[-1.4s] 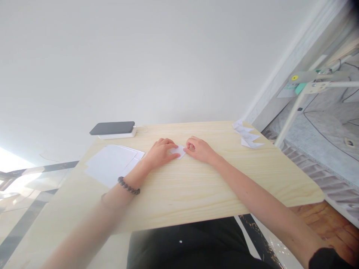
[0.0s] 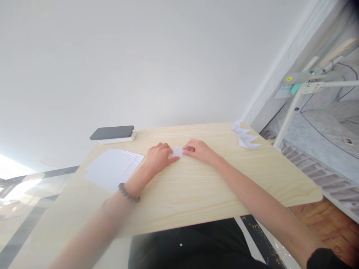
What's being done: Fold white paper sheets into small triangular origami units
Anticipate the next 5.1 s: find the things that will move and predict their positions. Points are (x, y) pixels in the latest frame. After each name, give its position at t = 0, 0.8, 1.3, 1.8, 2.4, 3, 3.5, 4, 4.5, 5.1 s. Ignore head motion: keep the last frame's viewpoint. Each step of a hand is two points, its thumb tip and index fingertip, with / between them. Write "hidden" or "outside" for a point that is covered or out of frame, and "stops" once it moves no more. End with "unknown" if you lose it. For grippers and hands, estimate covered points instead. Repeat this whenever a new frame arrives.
left hand: (178, 157)/(172, 155) (177, 154)/(176, 155) (173, 150)/(174, 150) (173, 148)/(175, 147) (174, 145)/(175, 147) (175, 143)/(173, 144) (175, 144)/(172, 142) (178, 151)/(179, 148) stops
right hand: (185, 153)/(184, 151) (185, 154)/(183, 152) (185, 149)/(184, 150) (185, 146)/(182, 146) (185, 145)/(184, 148) (184, 144)/(184, 146) (185, 143)/(188, 144) (184, 147)/(187, 147) (182, 152)/(184, 154) (182, 152)/(186, 156)

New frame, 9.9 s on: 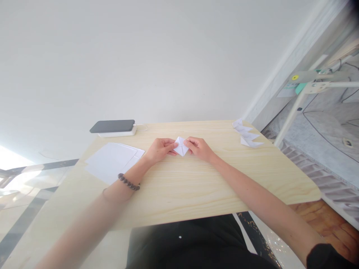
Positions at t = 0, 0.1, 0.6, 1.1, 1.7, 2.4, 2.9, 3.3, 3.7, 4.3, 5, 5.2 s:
left hand: (178, 145)/(181, 145) (178, 144)/(181, 145) (179, 146)/(180, 145) (180, 150)/(180, 148) (178, 143)/(180, 147) (177, 143)/(180, 147) (179, 144)/(181, 148) (179, 145)/(181, 149) (178, 144)/(177, 153) (179, 145)/(179, 145) stops

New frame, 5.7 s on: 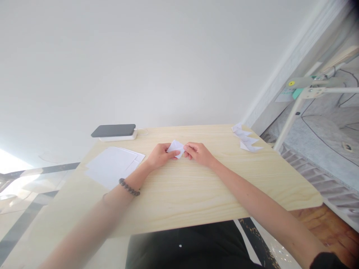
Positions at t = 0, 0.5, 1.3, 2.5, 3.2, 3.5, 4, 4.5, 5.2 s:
left hand: (179, 152)/(179, 152) (180, 155)/(179, 152) (179, 152)/(177, 149) (174, 144)/(176, 149) (175, 146)/(174, 145) (175, 153)/(177, 153) (175, 151)/(176, 153) (175, 148)/(175, 148) (176, 148)/(175, 151)
right hand: (186, 148)/(187, 156) (186, 148)/(185, 154) (186, 146)/(184, 146) unknown

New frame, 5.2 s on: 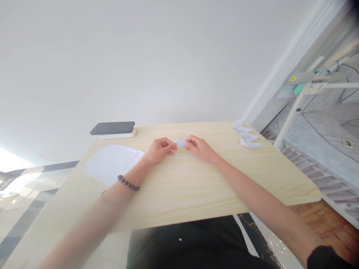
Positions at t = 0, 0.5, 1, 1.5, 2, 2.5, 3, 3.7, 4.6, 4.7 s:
small folded white paper: (180, 143) (179, 144) (177, 146) (178, 146) (177, 147) (177, 148) (178, 148) (177, 149) (177, 155) (177, 155)
left hand: (176, 145)/(175, 148) (176, 146)/(173, 147) (178, 147)/(179, 146) (177, 147)/(177, 147) (179, 151)/(178, 151) (180, 155)/(180, 154) (180, 156)/(178, 157) (180, 154)/(178, 158) (179, 149)/(180, 154) (180, 149)/(180, 154)
right hand: (187, 144)/(186, 146) (186, 146)/(185, 147) (185, 147)/(184, 148) (183, 149)/(187, 154) (184, 149)/(185, 154) (184, 148)/(187, 154) (184, 147)/(188, 154) (183, 154)/(188, 158) stops

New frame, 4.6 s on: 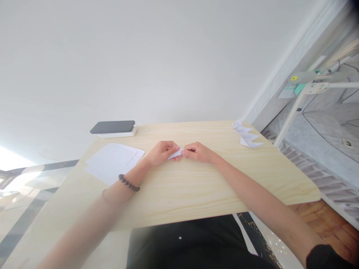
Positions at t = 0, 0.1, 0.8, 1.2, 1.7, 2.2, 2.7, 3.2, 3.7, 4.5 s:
small folded white paper: (177, 154) (177, 154) (178, 152) (180, 144) (180, 147) (180, 144) (178, 146) (178, 145) (179, 148) (176, 149)
right hand: (184, 153)/(188, 160) (184, 153)/(188, 160) (185, 149)/(188, 156) (185, 146)/(188, 153) (185, 148)/(188, 154) (186, 144)/(187, 151) (183, 151)/(186, 154) (184, 148)/(188, 155) (183, 148)/(186, 153) (184, 147)/(185, 154)

